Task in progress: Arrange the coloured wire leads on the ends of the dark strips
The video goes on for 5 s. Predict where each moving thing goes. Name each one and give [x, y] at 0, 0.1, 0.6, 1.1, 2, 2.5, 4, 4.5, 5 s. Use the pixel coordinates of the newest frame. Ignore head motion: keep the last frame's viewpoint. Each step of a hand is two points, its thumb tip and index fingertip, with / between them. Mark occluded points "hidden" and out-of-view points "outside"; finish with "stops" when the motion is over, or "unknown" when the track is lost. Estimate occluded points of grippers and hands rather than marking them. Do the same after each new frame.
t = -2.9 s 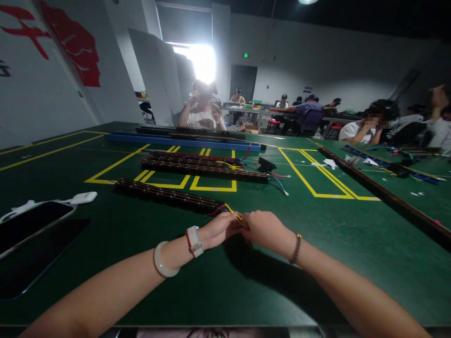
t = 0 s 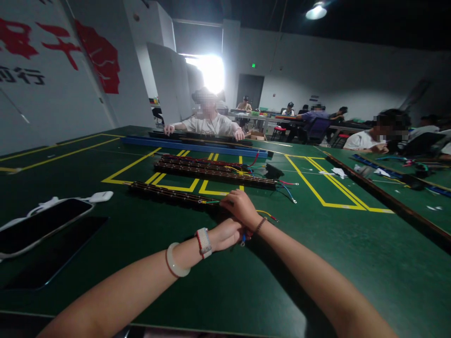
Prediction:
left hand: [251, 224]/[254, 222] [252, 226]/[255, 222] [251, 221]/[252, 225] [243, 226]/[236, 229] [222, 199]/[223, 201] [248, 227]/[242, 218] [251, 215]/[254, 220] [251, 218]/[255, 220] [249, 214]/[253, 219]
right hand: [221, 205]/[223, 205] [220, 206]/[222, 205] [251, 215]/[246, 208] [258, 214]/[250, 210] [256, 216]/[249, 212] [254, 216]/[251, 216] [249, 228]/[245, 226] [251, 226]/[252, 226] [253, 227]/[257, 230]

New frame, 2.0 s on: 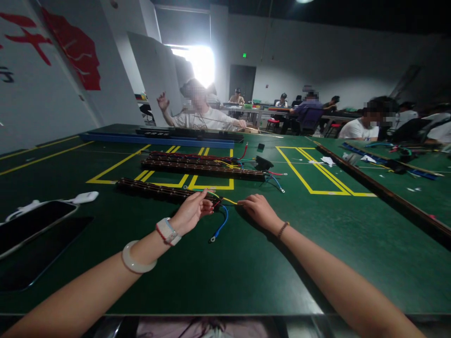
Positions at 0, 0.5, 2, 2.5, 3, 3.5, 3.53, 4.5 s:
left hand: [209, 192]/[211, 194] [236, 218]/[230, 210] [239, 206]/[241, 211] [239, 209]/[242, 211] [237, 205]/[241, 210] [235, 204]/[236, 211] [235, 204]/[236, 211] [232, 202]/[240, 206]
right hand: [244, 207]/[238, 204] [243, 207]/[241, 207] [238, 218]/[234, 217] [238, 216]/[240, 217] [240, 217]/[245, 220] [250, 202]/[253, 204] [250, 202]/[253, 203] [237, 212]/[230, 211]

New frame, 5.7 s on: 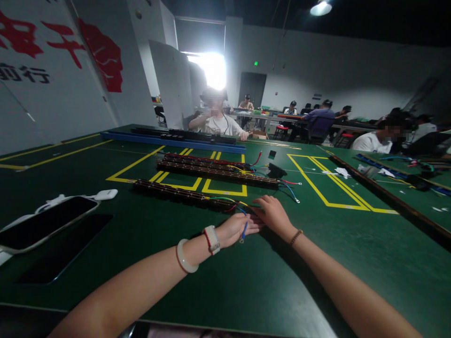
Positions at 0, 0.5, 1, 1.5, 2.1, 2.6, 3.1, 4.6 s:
left hand: [253, 219]/[258, 218] [247, 218]/[238, 229] [244, 222]/[233, 228] [226, 201]/[226, 205] [252, 217]/[250, 215] [246, 222]/[238, 227] [254, 215]/[251, 222] [249, 208]/[253, 215]
right hand: [253, 207]/[252, 204] [255, 210]/[258, 211] [254, 211]/[257, 211] [254, 211]/[257, 212] [255, 211]/[254, 211] [249, 221]/[254, 215] [255, 215]/[253, 214] [257, 217]/[261, 221]

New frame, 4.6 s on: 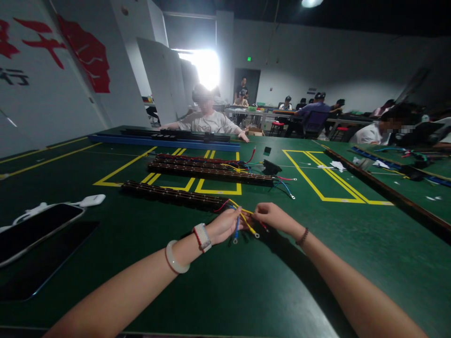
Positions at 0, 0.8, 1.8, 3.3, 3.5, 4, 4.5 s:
left hand: [243, 207]/[247, 214] [244, 208]/[251, 211] [242, 213]/[247, 207] [222, 197]/[222, 201] [233, 195]/[232, 199] [241, 218]/[234, 213] [242, 213]/[243, 219]
right hand: [252, 216]/[256, 220] [247, 224]/[239, 221] [207, 200]/[210, 198] [252, 208]/[248, 207] [252, 208]/[248, 207] [246, 210]/[249, 209] [249, 214]/[249, 214]

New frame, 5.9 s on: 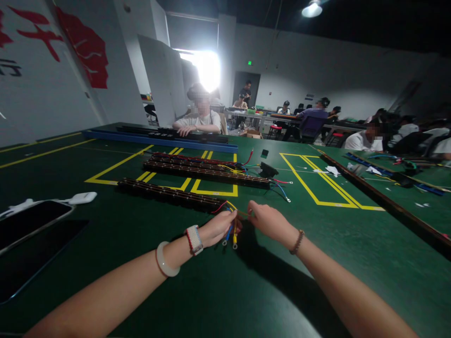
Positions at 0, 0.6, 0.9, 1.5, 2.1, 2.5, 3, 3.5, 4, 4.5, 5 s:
left hand: [239, 211]/[241, 219] [238, 214]/[244, 218] [235, 210]/[241, 213] [240, 215]/[246, 211] [242, 217]/[247, 212] [238, 214]/[243, 220] [235, 221]/[225, 231] [233, 224]/[222, 229] [212, 199]/[213, 204] [241, 221]/[237, 218] [235, 219]/[228, 225]
right hand: [251, 216]/[249, 212] [249, 210]/[250, 203] [240, 222]/[236, 220] [213, 202]/[215, 202] [215, 204]/[213, 195] [248, 213]/[245, 207] [246, 212]/[241, 211] [246, 213]/[241, 212] [245, 213]/[241, 211] [244, 212]/[243, 214] [240, 224]/[243, 222]

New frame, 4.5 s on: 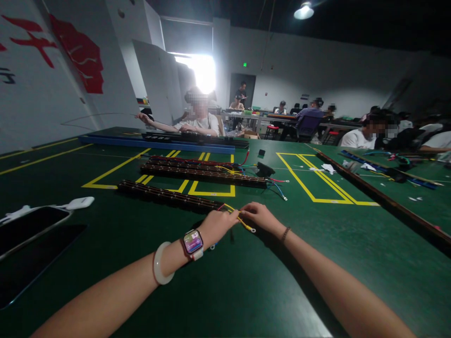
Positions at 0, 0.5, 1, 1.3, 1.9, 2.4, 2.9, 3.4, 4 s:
left hand: [239, 220]/[235, 217] [233, 219]/[227, 225] [242, 211]/[244, 221] [237, 211]/[240, 218] [233, 211]/[237, 217] [233, 212]/[238, 221] [234, 211]/[239, 215] [231, 210]/[239, 213] [235, 221]/[241, 216]
right hand: [242, 212]/[241, 214] [238, 224]/[241, 221] [242, 222]/[239, 222] [236, 231]/[230, 228] [245, 221]/[239, 213] [249, 206]/[255, 209] [241, 222]/[232, 219] [240, 222]/[231, 219] [216, 203]/[217, 203]

